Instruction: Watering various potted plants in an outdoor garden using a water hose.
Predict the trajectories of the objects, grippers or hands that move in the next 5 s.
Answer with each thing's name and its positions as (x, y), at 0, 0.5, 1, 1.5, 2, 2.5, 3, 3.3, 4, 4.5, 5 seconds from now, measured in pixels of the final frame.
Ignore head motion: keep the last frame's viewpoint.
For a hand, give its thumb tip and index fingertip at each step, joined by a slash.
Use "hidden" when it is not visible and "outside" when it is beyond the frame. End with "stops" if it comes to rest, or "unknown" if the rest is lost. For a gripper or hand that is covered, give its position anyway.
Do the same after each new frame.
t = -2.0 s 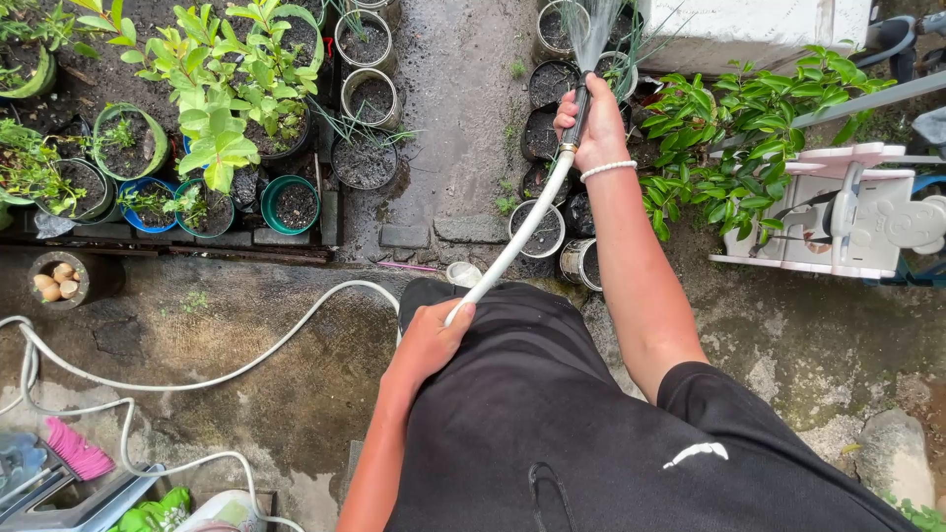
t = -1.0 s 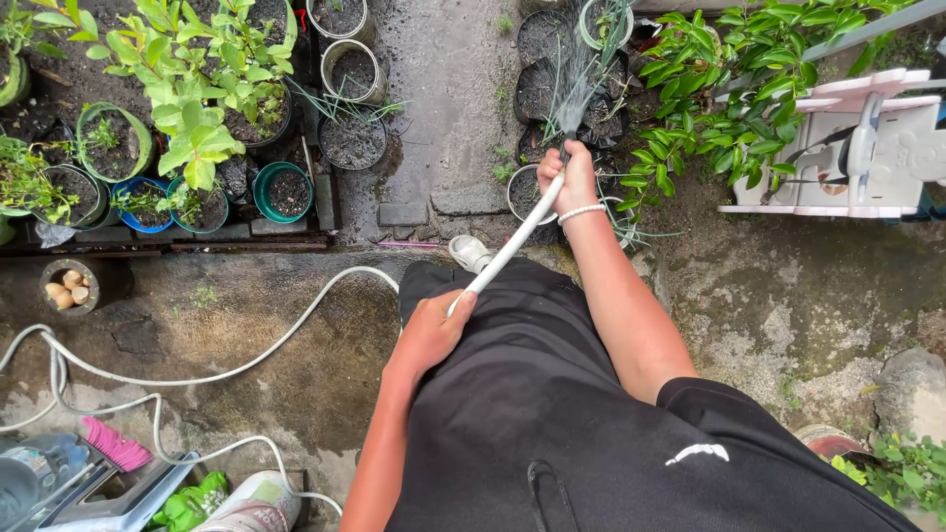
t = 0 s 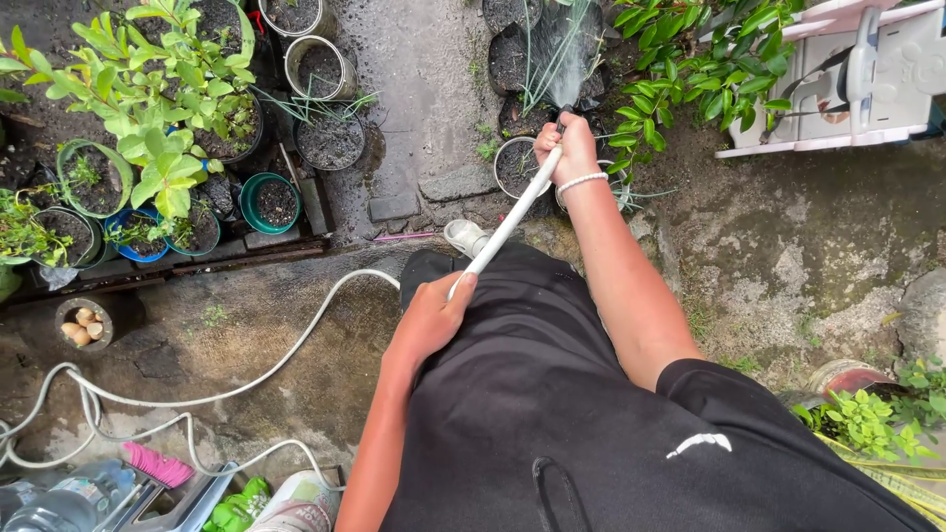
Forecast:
white garden hose with black spray nozzle: (516, 214) (522, 235) (537, 241) (551, 282) (565, 358) (623, 393) (731, 352) (733, 344) (686, 362) (543, 417) (479, 449)
left hand: (466, 281)/(475, 303) (478, 281)/(483, 304) (493, 284)/(499, 305) (518, 318)/(513, 344) (531, 426)/(537, 436) (594, 475)/(595, 487) (734, 438)/(728, 457) (759, 422)/(750, 448) (688, 450)/(685, 470) (554, 508)/(563, 515) (505, 515)/outside
right hand: (562, 117)/(556, 125) (565, 172)/(564, 175) (585, 174)/(578, 178) (593, 230)/(589, 234) (581, 267)/(577, 276) (628, 277)/(620, 283) (688, 239)/(681, 247) (688, 253)/(683, 263) (627, 242)/(631, 248) (433, 332)/(424, 314) (357, 383)/(355, 382)

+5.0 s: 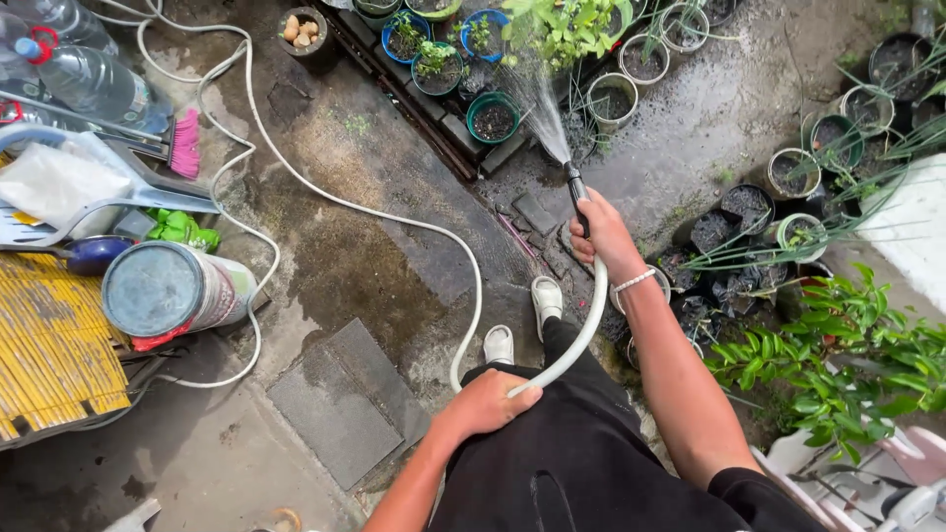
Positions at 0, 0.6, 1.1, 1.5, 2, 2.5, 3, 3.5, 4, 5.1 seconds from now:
white garden hose with black spray nozzle: (590, 327) (615, 201) (637, 162) (623, 162) (566, 178) (502, 222) (518, 238) (630, 211) (708, 181) (739, 193)
left hand: (543, 389)/(505, 399) (580, 272)/(552, 304) (609, 239)/(581, 269) (605, 226)/(585, 261) (532, 231)/(516, 269) (440, 247)/(419, 275) (457, 260)/(436, 285) (562, 259)/(529, 285) (649, 226)/(615, 256) (685, 226)/(658, 253)
right hand: (576, 200)/(571, 200) (604, 90)/(609, 98) (595, 50)/(582, 49) (580, 66)/(583, 70) (551, 78)/(550, 81) (529, 143)/(533, 151) (568, 155)/(571, 161) (692, 77)/(689, 65) (775, 64)/(768, 59) (799, 102)/(791, 105)

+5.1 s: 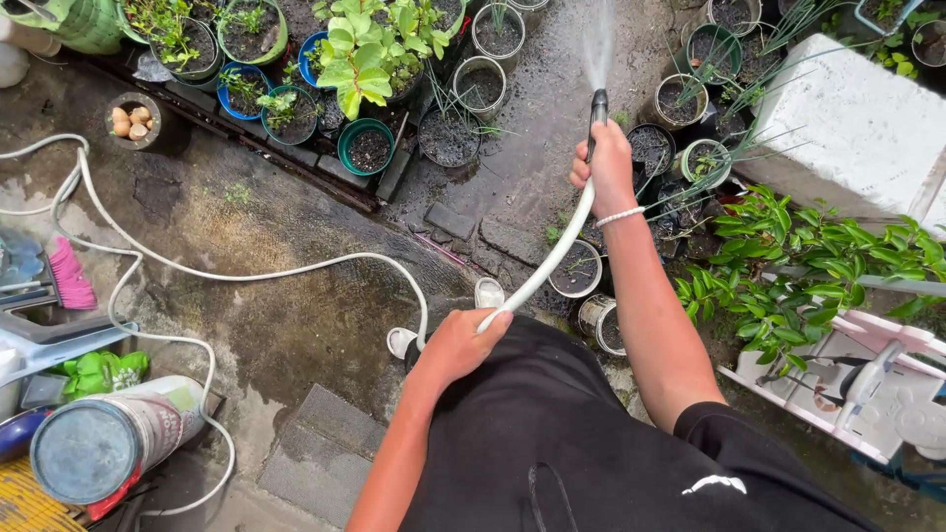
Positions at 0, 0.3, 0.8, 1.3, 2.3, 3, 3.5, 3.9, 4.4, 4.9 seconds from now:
white garden hose with black spray nozzle: (559, 251) (544, 279) (513, 294) (495, 299) (306, 382) (269, 379) (221, 412) (223, 423) (245, 393) (265, 348)
left hand: (506, 319)/(492, 349) (497, 330)/(482, 360) (477, 331)/(474, 367) (443, 324)/(436, 357) (258, 446)/(238, 473) (213, 457)/(223, 483) (197, 490)/(191, 506) (196, 502)/(195, 518) (229, 468)/(221, 486) (252, 426)/(240, 454)
right hand: (596, 123)/(592, 127) (550, 182)/(548, 188) (513, 209)/(513, 217) (529, 232)/(527, 239) (312, 249)/(312, 260) (277, 245)/(276, 241) (181, 246)/(187, 256) (182, 232)/(186, 264) (187, 211)/(187, 233) (200, 159)/(194, 184)

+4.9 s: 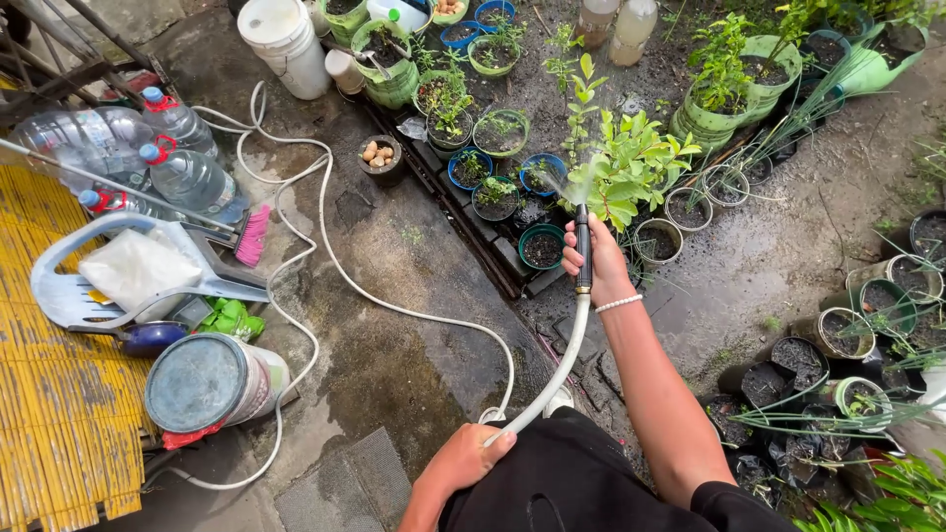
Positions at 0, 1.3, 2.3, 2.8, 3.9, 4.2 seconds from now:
white garden hose with black spray nozzle: (562, 371) (565, 248) (401, 77) outside outside outside
left hand: (516, 433)/(483, 454) (523, 298)/(489, 324) (366, 121)/(354, 152) outside/(412, 5) outside outside
right hand: (587, 213)/(570, 227) (575, 137)/(573, 126) (419, 2)/(430, 3) outside (386, 63)/(393, 60) (380, 53)/(385, 54)

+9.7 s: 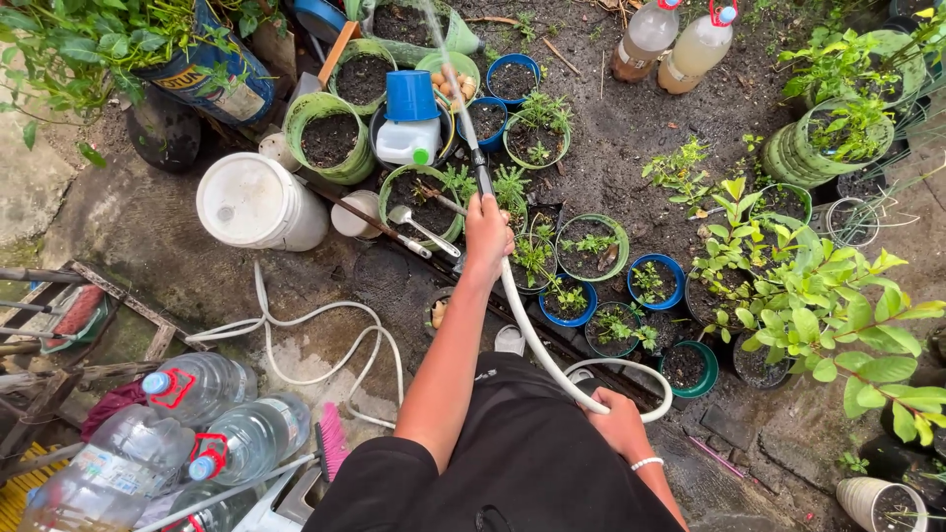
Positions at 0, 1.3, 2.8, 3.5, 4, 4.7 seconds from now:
white garden hose with black spray nozzle: (526, 328) (530, 320) (538, 317) (545, 319) (547, 319) (539, 315)
left hand: (489, 198)/(489, 187) (486, 160)/(502, 162) (506, 159)/(510, 172) (512, 158)/(515, 173) (512, 161)/(531, 169) (502, 159)/(521, 162)
right hand: (583, 404)/(603, 416) (584, 414)/(603, 430) stops

